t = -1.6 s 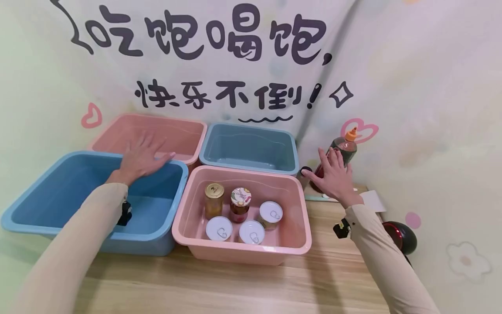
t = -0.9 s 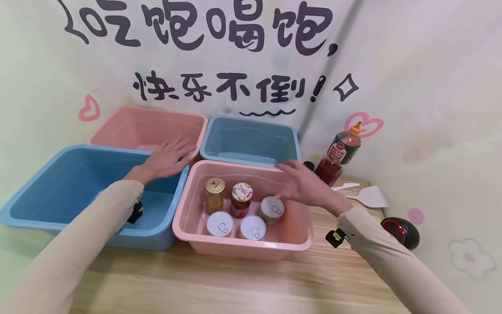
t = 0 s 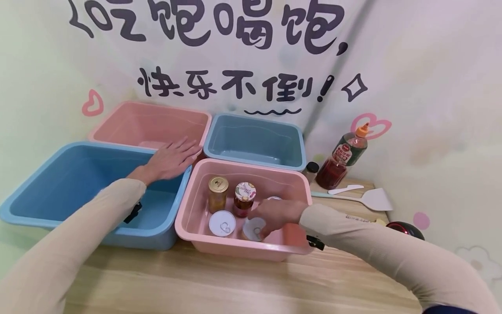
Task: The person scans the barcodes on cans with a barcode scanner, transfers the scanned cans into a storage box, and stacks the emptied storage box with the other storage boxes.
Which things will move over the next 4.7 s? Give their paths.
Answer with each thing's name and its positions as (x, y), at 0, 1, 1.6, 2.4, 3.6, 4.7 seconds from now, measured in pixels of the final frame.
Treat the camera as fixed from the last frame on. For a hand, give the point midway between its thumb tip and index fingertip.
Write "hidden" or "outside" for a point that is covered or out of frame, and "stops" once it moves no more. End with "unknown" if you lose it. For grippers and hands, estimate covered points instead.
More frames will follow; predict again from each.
yellow-labelled pull-tab can: (254, 230) (252, 232) (252, 232) (262, 221) (317, 192) (357, 215)
right hand: (251, 230) (243, 237) (243, 236) (251, 226) (312, 193) (354, 213)

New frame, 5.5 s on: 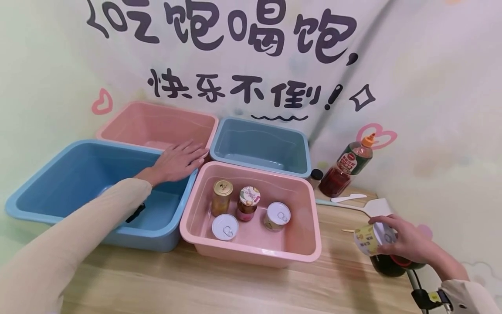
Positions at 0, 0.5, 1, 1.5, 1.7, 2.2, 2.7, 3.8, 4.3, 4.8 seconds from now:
yellow-labelled pull-tab can: (375, 238) (375, 240) (372, 227) (363, 206) (354, 196) (325, 169) (303, 153) (255, 152) (243, 152) (234, 153)
right hand: (371, 238) (371, 239) (367, 226) (357, 202) (349, 190) (319, 165) (296, 150) (249, 147) (237, 150) (228, 152)

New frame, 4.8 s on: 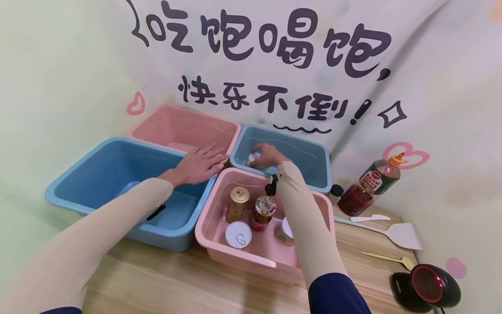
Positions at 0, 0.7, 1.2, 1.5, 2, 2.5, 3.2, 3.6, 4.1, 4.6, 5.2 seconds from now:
right hand: (249, 159) (245, 161) (245, 163) (245, 164) (246, 167) (250, 164) (260, 157) (266, 164) (284, 183) (288, 205) (284, 222)

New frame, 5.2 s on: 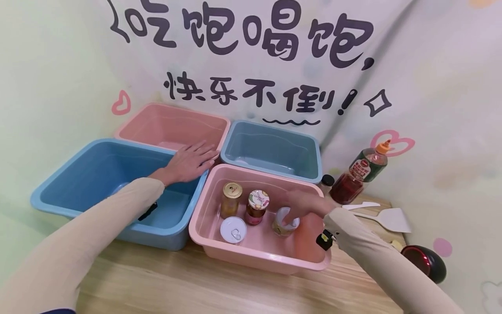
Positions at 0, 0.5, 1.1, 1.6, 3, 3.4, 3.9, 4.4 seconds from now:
green-labelled pull-tab can: (285, 222) (285, 223) (285, 224) (283, 224) (283, 225) (285, 220) (287, 212) (300, 205)
right hand: (276, 215) (277, 221) (276, 222) (273, 223) (273, 223) (273, 218) (279, 212) (294, 203)

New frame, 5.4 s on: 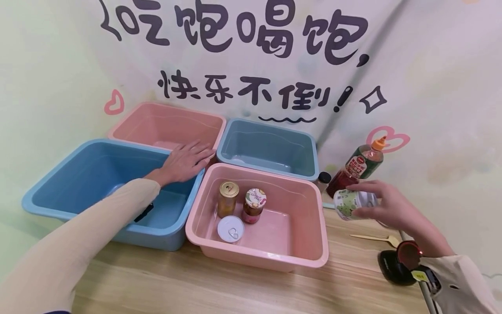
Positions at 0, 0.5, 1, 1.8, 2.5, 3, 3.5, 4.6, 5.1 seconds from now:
green-labelled pull-tab can: (354, 204) (376, 219) (384, 236) (383, 234) (344, 182) (303, 160) (278, 156) (266, 162) (260, 162)
right hand: (347, 201) (369, 217) (378, 235) (377, 234) (340, 181) (300, 159) (274, 154) (260, 165) (254, 163)

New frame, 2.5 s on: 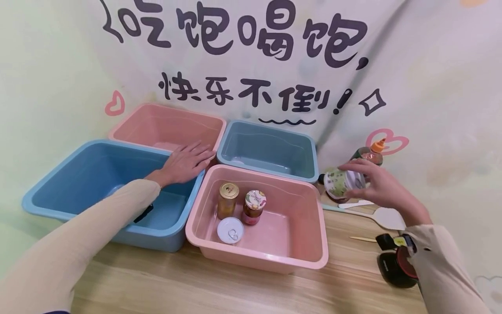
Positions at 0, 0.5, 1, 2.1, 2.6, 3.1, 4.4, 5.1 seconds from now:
green-labelled pull-tab can: (344, 183) (303, 162) (278, 157) (266, 164) (260, 163) (258, 164) hidden hidden
right hand: (340, 182) (300, 161) (274, 156) (260, 166) (254, 164) (251, 164) (257, 159) (249, 174)

